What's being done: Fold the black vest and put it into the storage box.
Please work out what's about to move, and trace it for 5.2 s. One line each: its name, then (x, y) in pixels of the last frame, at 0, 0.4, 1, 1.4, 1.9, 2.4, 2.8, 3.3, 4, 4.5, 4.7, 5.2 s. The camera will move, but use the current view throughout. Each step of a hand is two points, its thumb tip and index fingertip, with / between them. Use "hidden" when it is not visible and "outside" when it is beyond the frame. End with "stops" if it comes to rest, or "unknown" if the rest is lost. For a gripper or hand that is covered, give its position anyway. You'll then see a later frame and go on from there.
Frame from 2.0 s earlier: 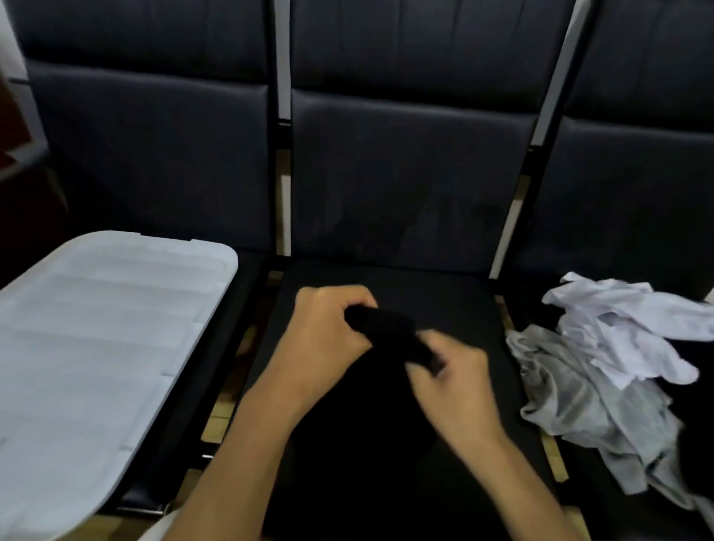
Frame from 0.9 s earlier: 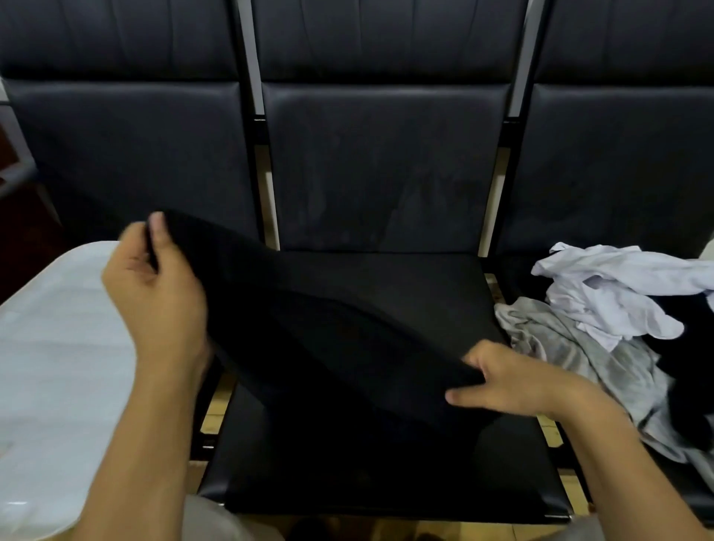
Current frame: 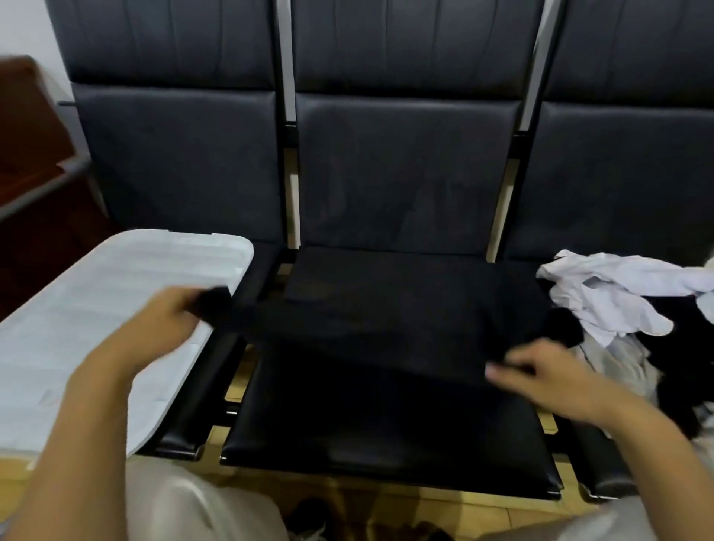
black vest: (379, 351) (399, 358) (441, 345) (468, 336) (481, 319) (408, 349) (403, 350) (436, 313) (395, 213) (412, 355) (395, 356) (393, 381)
right hand: (473, 370)/(518, 390) (520, 382)/(537, 402) (545, 335)/(547, 336) (542, 317)/(581, 306) (605, 291)/(652, 292) (468, 392)/(484, 365) (501, 356)/(505, 357) (562, 269)/(534, 246) outside (528, 224)/(537, 239) (490, 238)/(492, 247) (514, 316)/(518, 316)

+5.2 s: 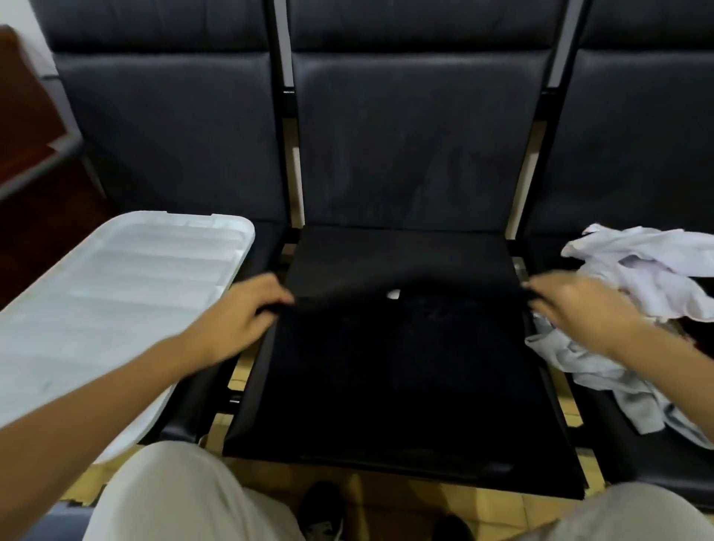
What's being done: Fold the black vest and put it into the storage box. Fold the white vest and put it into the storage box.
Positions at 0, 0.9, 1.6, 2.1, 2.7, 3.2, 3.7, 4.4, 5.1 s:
black vest: (402, 374) (454, 400) (472, 398) (149, 371) outside outside hidden hidden hidden
white vest: (658, 251) (658, 251) (658, 251) (658, 251) (658, 251) (658, 251) (658, 251) (709, 264) (504, 271)
left hand: (270, 314)/(294, 303) (327, 372)/(336, 351) (487, 349)/(477, 331) (116, 401)/(113, 367) outside outside (364, 345)/(370, 350) (492, 330)/(497, 336) (466, 286)/(474, 271)
right hand: (537, 302)/(543, 302) (376, 357)/(376, 391) (514, 406)/(539, 377) (252, 349)/(240, 338) outside outside (385, 346)/(382, 347) outside outside/(692, 136)

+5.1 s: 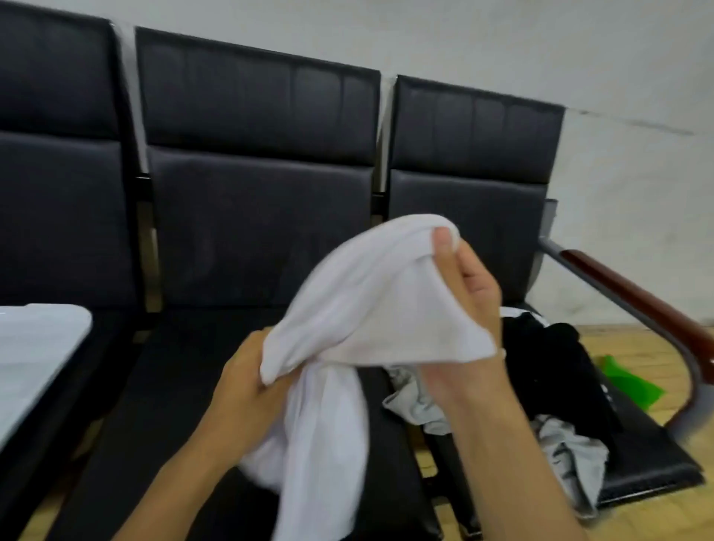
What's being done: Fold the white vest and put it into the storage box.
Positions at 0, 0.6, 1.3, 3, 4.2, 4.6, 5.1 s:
white vest: (346, 340) (255, 427) (229, 441) (151, 416) (198, 481) (214, 371) (183, 444)
left hand: (305, 360)/(308, 345) (162, 353)/(168, 336) (123, 315)/(144, 325) outside outside outside outside
right hand: (433, 231)/(405, 245) (400, 309)/(391, 314) (364, 368)/(362, 369) (366, 352)/(354, 376) (335, 490)/(343, 497) (370, 305)/(350, 287) (320, 512)/(310, 508)

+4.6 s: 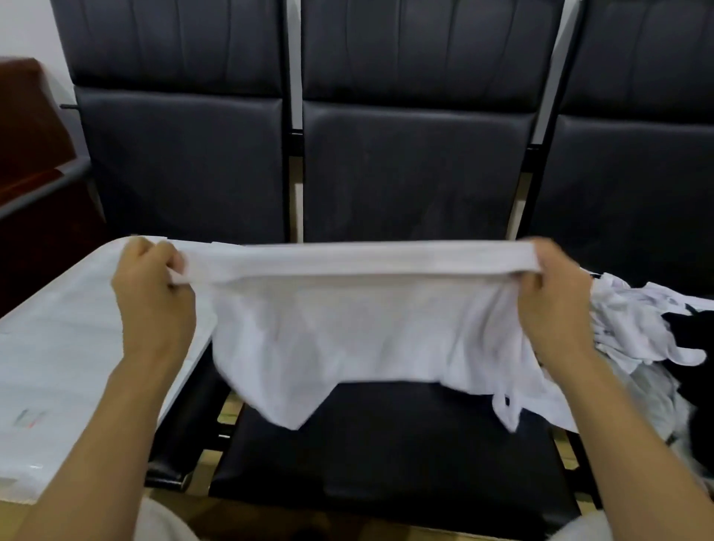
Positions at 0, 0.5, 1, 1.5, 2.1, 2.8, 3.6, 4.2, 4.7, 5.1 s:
white vest: (368, 318) (336, 376) (341, 365) (433, 366) (427, 361) (430, 370) (418, 377) (449, 368) (454, 368) (445, 366)
left hand: (162, 292)/(183, 276) (165, 408)/(179, 397) (452, 378)/(457, 376) (562, 309)/(530, 333) (537, 269)/(540, 282) (521, 292)/(515, 288) (474, 332)/(470, 313) (565, 282)/(563, 286) (568, 263)/(557, 249) (534, 244)/(540, 226)
right hand: (540, 273)/(516, 251) (461, 470)/(446, 462) (514, 370)/(518, 371) (590, 349)/(597, 339) (534, 317)/(510, 327) (559, 333)/(545, 350) (530, 347)/(526, 345) (532, 334)/(546, 361) (591, 343)/(596, 344) (614, 320)/(618, 333)

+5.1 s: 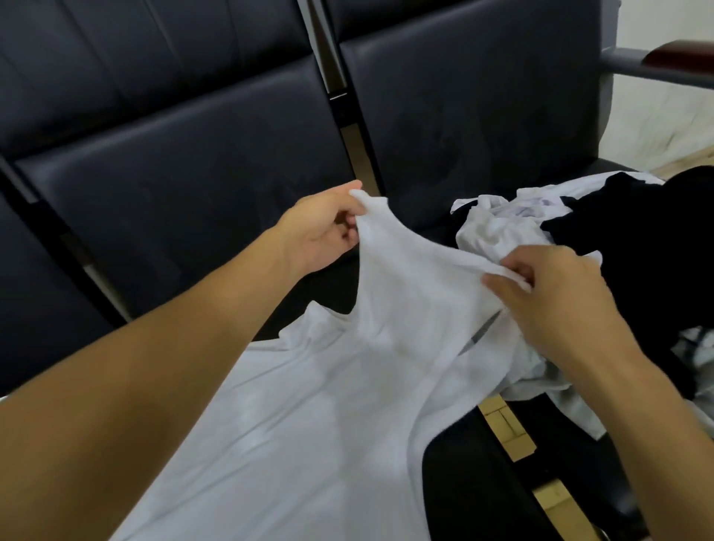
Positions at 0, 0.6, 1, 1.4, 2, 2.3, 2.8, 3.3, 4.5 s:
white vest: (329, 424) (305, 459) (306, 463) (263, 451) (136, 316) (168, 359) (295, 449) (333, 435) (357, 414)
left hand: (364, 217)/(365, 188) (315, 347)/(337, 315) (319, 329)/(318, 330) (181, 319)/(192, 315) unknown
right hand: (484, 271)/(494, 286) (373, 464)/(383, 419) (382, 407)/(412, 419) (351, 418)/(348, 390) unknown

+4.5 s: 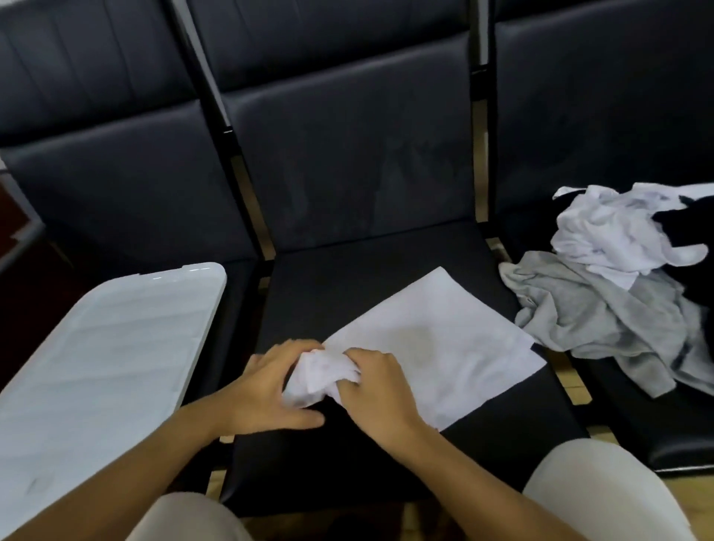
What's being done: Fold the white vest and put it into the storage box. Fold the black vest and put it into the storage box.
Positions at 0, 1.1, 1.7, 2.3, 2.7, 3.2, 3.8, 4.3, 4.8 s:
white vest: (424, 351) (340, 349) outside outside outside hidden hidden hidden hidden
black vest: (694, 240) (694, 240) (694, 240) (694, 240) (694, 240) (694, 240) outside outside (386, 322)
left hand: (320, 413)/(326, 360) (302, 331)/(297, 326) outside outside (134, 500)/(140, 503) (448, 350)/(460, 355) (387, 359)/(395, 360) (383, 355)/(390, 345) (284, 330)/(296, 316)
right hand: (331, 365)/(334, 373) (387, 347)/(401, 338) outside outside (119, 486)/(135, 495) (676, 276)/outside outside (667, 214)/outside (450, 159)/(470, 227)

